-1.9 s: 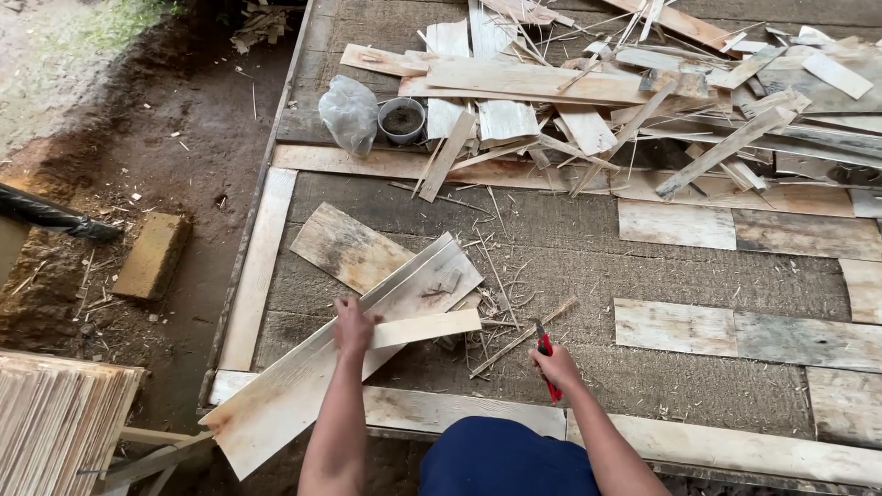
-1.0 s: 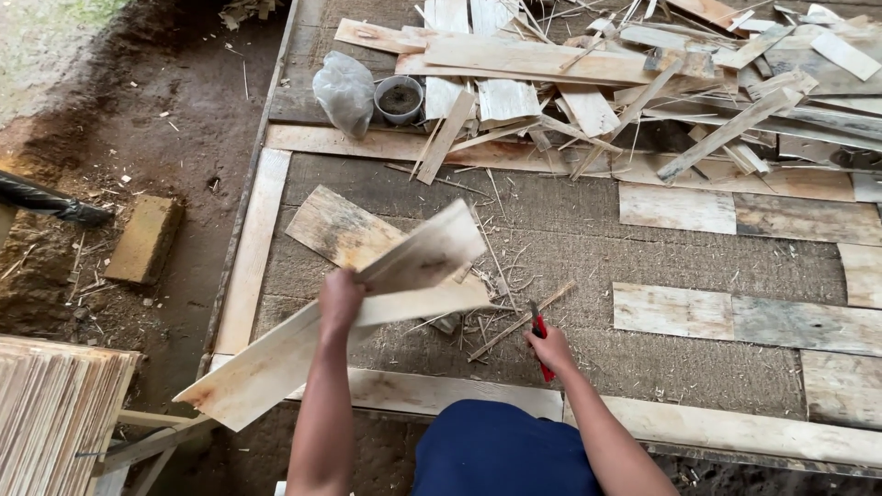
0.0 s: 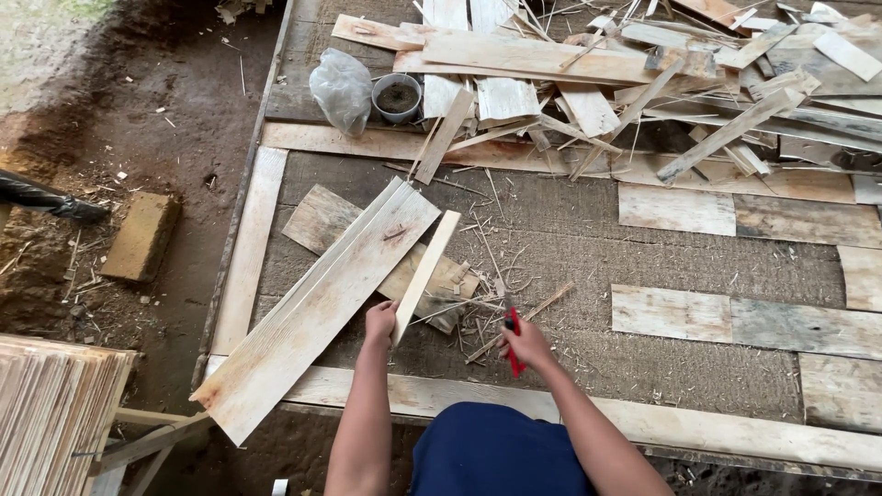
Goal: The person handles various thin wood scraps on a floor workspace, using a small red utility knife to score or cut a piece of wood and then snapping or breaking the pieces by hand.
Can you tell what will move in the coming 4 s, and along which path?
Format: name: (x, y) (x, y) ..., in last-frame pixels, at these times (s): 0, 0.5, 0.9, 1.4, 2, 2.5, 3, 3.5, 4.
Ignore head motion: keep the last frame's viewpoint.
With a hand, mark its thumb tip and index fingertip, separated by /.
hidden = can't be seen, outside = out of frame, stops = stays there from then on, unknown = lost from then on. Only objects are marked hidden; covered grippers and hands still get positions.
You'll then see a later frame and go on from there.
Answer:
red utility knife: (513, 333) (439, 307) (473, 300) (492, 303) (474, 288) (499, 297) (581, 294) (571, 282) (571, 282)
narrow pale wood strip: (426, 276) (424, 275) (407, 279) (406, 280) (397, 283) (396, 285) (359, 251) (377, 246) (370, 242)
left hand: (396, 300)/(397, 302) (397, 300)/(398, 301) (381, 303)/(381, 303) (381, 304)/(381, 304) (374, 308)/(374, 307) (363, 307)/(362, 308) (359, 289)/(370, 299) (397, 290)/(370, 287) (396, 285)/(367, 286)
right hand: (500, 329)/(499, 333) (441, 330)/(448, 336) (473, 321)/(479, 326) (484, 326)/(493, 329) (470, 311)/(478, 315) (495, 318)/(499, 321) (565, 309)/(586, 301) (505, 292)/(506, 281) (473, 277)/(478, 263)

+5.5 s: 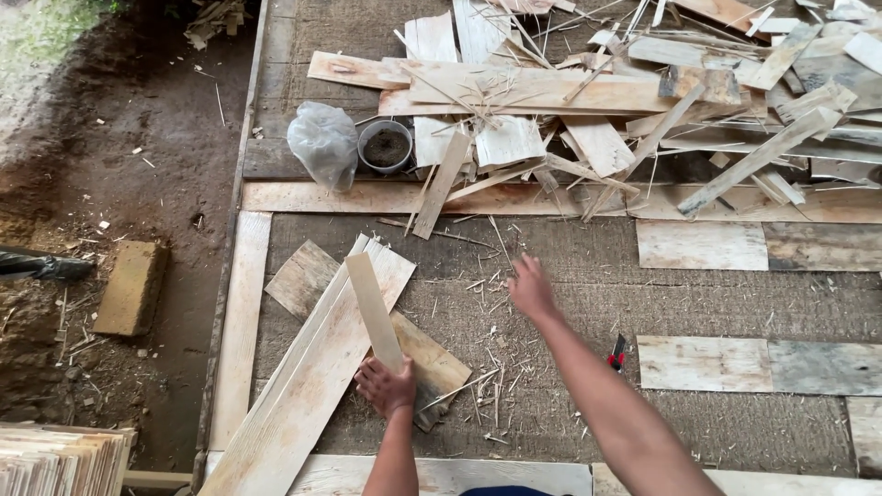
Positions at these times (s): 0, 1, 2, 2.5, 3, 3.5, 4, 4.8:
narrow pale wood strip: (376, 314) (534, 260) (507, 257) (506, 248) (503, 296) (486, 294) (546, 301) (532, 294)
left hand: (405, 357)/(374, 361) (474, 388)/(469, 353) (459, 385)/(455, 369) (456, 383)/(453, 363) (458, 381)/(455, 376) (445, 359)/(446, 359) (460, 336)/(458, 337) (467, 342)/(467, 345)
right hand: (508, 280)/(511, 257) (550, 284)/(542, 272) (520, 253)/(516, 263) (512, 246)/(507, 257) (509, 289)/(504, 298) (488, 293)/(492, 302) (549, 316)/(545, 318) (546, 306)/(535, 315)

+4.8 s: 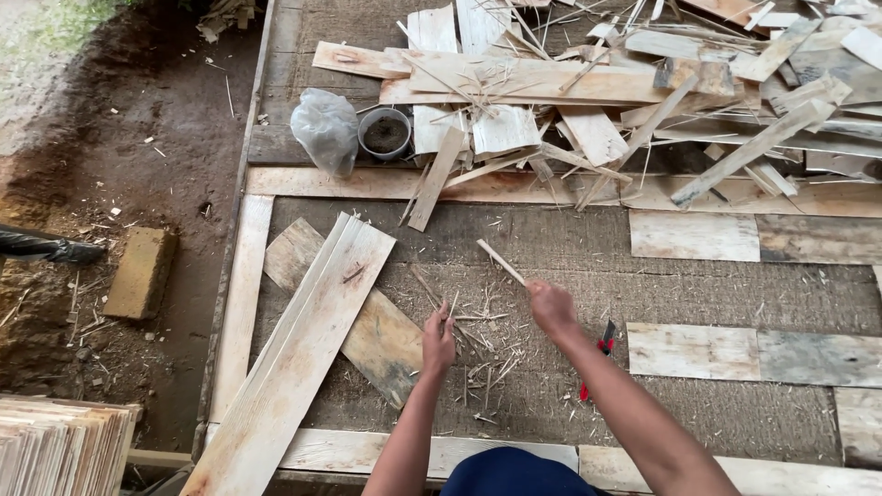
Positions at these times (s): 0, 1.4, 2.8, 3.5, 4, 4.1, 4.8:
narrow pale wood strip: (518, 276) (503, 296) (541, 297) stops
left hand: (456, 323)/(456, 325) (428, 347)/(440, 321) (424, 377)/(398, 337) stops
right hand: (530, 286)/(521, 296) (516, 299)/(515, 320) (451, 382)/(449, 356) (499, 341)/(488, 343) (489, 355)/(475, 345) (483, 353)/(474, 327) (462, 405)/(455, 390)

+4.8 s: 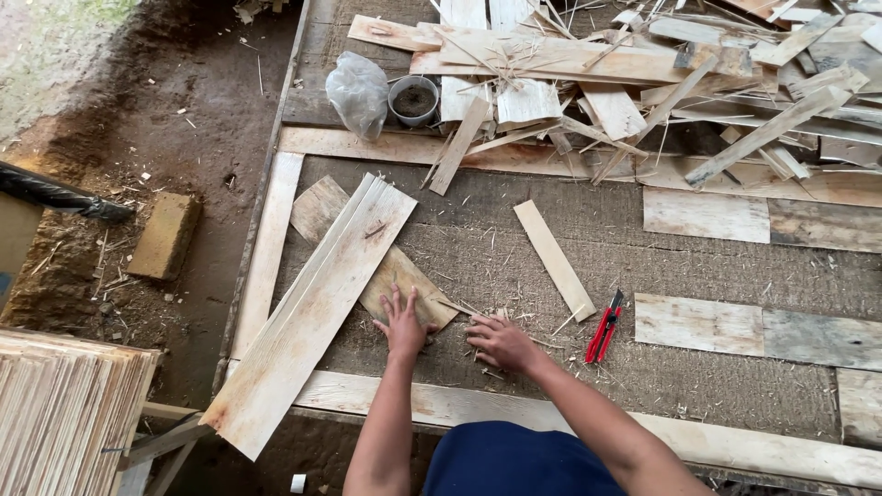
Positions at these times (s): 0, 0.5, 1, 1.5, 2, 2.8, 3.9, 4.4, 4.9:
long thin wood splinter: (463, 309) (463, 309) (463, 309) (463, 309) (522, 326) (535, 303) (504, 309) (510, 325) (514, 342)
right hand: (473, 355)/(467, 341) (482, 337)/(466, 326) (508, 353)/(487, 343) (568, 327)/(547, 309) (564, 325)/(560, 317) (550, 328)/(554, 333) (501, 314)/(498, 291) (504, 340)/(499, 314) (511, 357)/(502, 333)

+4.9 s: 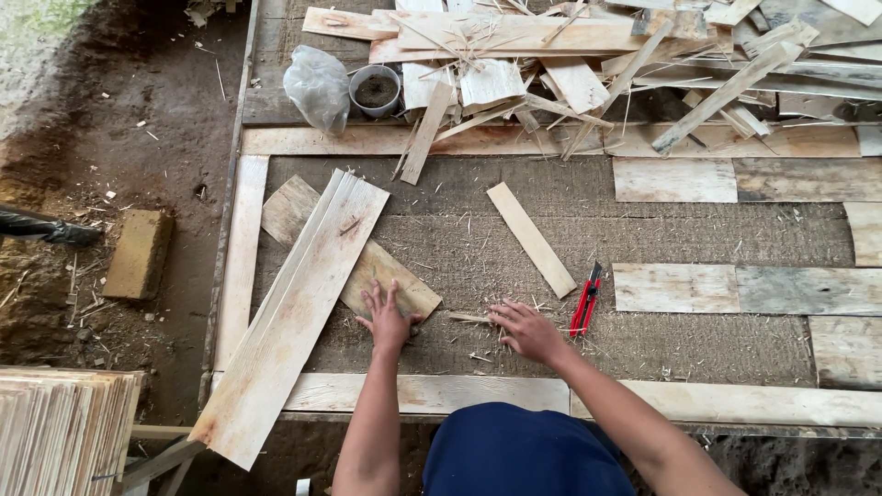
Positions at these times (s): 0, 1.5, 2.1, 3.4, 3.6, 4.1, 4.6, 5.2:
narrow pale wood strip: (531, 240) (531, 240) (531, 240) (531, 240) (531, 240) (531, 240) (526, 241) (503, 267)
left hand: (421, 317)/(396, 282) (422, 316)/(396, 281) (421, 315)/(395, 281) (421, 318)/(396, 282) (421, 317)/(396, 282) (422, 317)/(396, 283) (422, 318)/(395, 283) (406, 306)/(383, 289)
right hand: (497, 339)/(486, 316) (513, 97)/(518, 91) (497, 318)/(476, 305) (515, 341)/(511, 339) (507, 318)/(505, 312) (536, 175)/(543, 172) (542, 281)/(555, 269) (574, 302)/(597, 299)

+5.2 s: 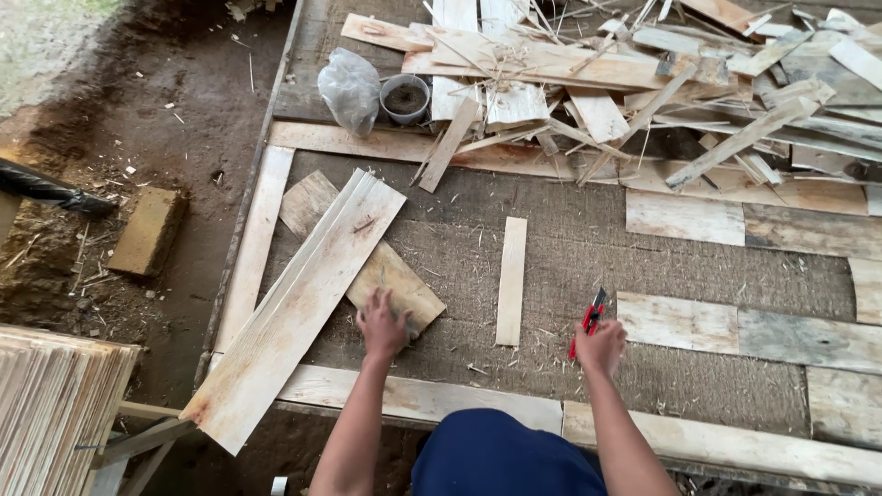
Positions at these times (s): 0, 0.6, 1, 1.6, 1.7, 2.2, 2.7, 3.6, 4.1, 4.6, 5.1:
red utility knife: (590, 322) (544, 309) (524, 308) (519, 306) (519, 308) (518, 307) (520, 305) (515, 279) (501, 291) (545, 269) (536, 278)
stack of long pale veneer planks: (296, 309) (296, 309) (298, 311) (298, 311) (300, 312) (299, 310) (300, 312) (369, 315) (382, 315) (369, 319) (364, 324)
left hand: (413, 309)/(392, 290) (345, 332)/(315, 291) (335, 330)/(299, 294) (331, 332)/(293, 290) (330, 333)/(292, 289) (342, 317)/(296, 280) (346, 313)/(302, 273) (405, 344)/(392, 282) (412, 346)/(397, 284) (402, 351)/(395, 289) (390, 356)/(388, 294)
right hand: (578, 325)/(601, 324) (536, 322)/(544, 320) (519, 328)/(520, 326) (514, 320)/(514, 325) (514, 322)/(514, 326) (514, 323)/(515, 332) (516, 318)/(518, 331) (510, 291)/(513, 299) (500, 304)/(502, 308) (535, 285)/(537, 290) (522, 291)/(533, 297)

